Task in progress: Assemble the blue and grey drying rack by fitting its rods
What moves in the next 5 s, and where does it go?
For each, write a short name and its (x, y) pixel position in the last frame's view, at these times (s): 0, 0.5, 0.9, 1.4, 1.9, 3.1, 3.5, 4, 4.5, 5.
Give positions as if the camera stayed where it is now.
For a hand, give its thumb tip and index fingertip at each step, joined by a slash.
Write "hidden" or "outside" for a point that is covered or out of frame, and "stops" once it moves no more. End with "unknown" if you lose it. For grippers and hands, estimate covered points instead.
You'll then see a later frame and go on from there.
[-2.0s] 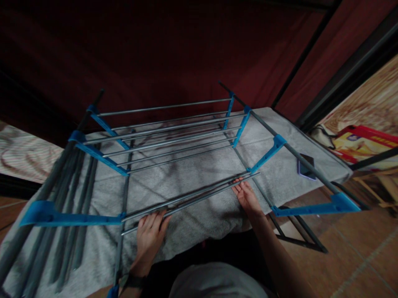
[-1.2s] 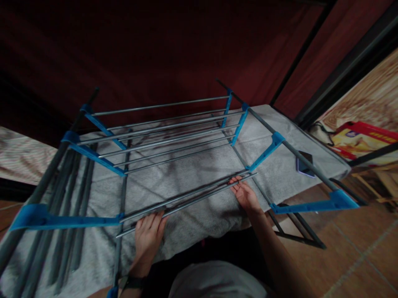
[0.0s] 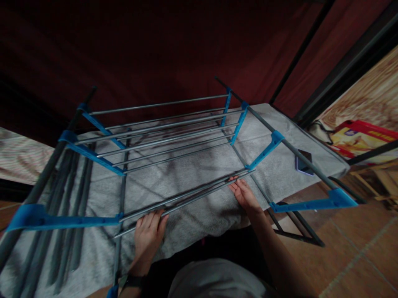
left hand: (167, 217)/(165, 212) (165, 217)/(164, 213) (161, 217)/(161, 213) (154, 218)/(154, 215) (153, 217)/(153, 213) (151, 218)/(152, 212) (150, 219)/(150, 210) (152, 218)/(154, 207) (154, 216)/(156, 207) (154, 216)/(157, 206)

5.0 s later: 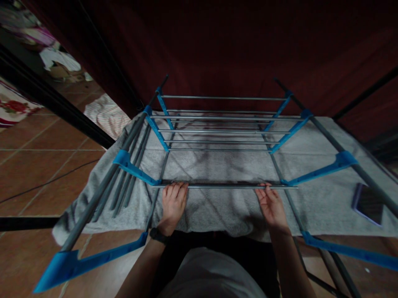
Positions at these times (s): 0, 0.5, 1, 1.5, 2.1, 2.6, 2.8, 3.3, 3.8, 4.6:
left hand: (185, 191)/(188, 184) (184, 191)/(187, 185) (184, 192)/(185, 186) (182, 193)/(183, 187) (184, 194)/(185, 189) (185, 195)/(185, 190) (184, 195)/(185, 190) (183, 196)/(185, 191) stops

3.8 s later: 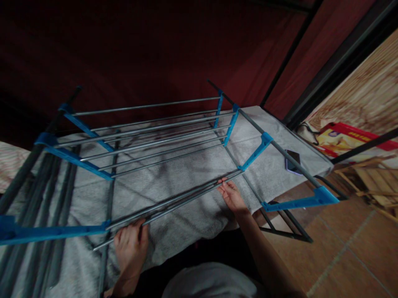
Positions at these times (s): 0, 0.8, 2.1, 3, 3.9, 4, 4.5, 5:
thin grey metal rod: (183, 200) (184, 201) (186, 200) (197, 196) (217, 145) (217, 133) (109, 116) (76, 219)
left hand: (146, 227)/(146, 222) (145, 227)/(145, 222) (146, 226)/(148, 219) (156, 232)/(155, 228) (182, 214)/(186, 215) (185, 213)/(189, 209) (160, 204)/(161, 196) (116, 215)/(113, 200)
right hand: (223, 183)/(225, 182) (223, 183)/(224, 181) (225, 178)/(225, 175) (222, 178)/(221, 174) (200, 170)/(192, 167) (199, 165)/(190, 163) (168, 180)/(163, 182) (160, 206)/(157, 203)

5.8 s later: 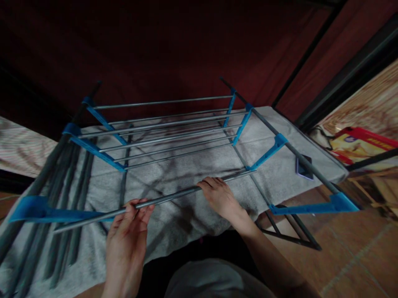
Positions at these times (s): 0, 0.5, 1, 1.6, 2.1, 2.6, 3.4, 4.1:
thin grey metal rod: (159, 200) (179, 194) (183, 191) (177, 194) (183, 192) (186, 189) stops
left hand: (133, 202)/(132, 211) (131, 207)/(134, 208) (132, 203)/(134, 208) (129, 205)/(130, 207) (117, 209)/(124, 207) (125, 206)/(126, 208) (124, 211)/(129, 205) (122, 209)/(127, 207)
right hand: (205, 190)/(196, 188) (225, 183)/(219, 175) (246, 176)/(254, 170) (242, 174)/(244, 174) (244, 172)/(246, 174) (244, 166)/(247, 168) (246, 163)/(250, 166) (245, 162)/(248, 169)

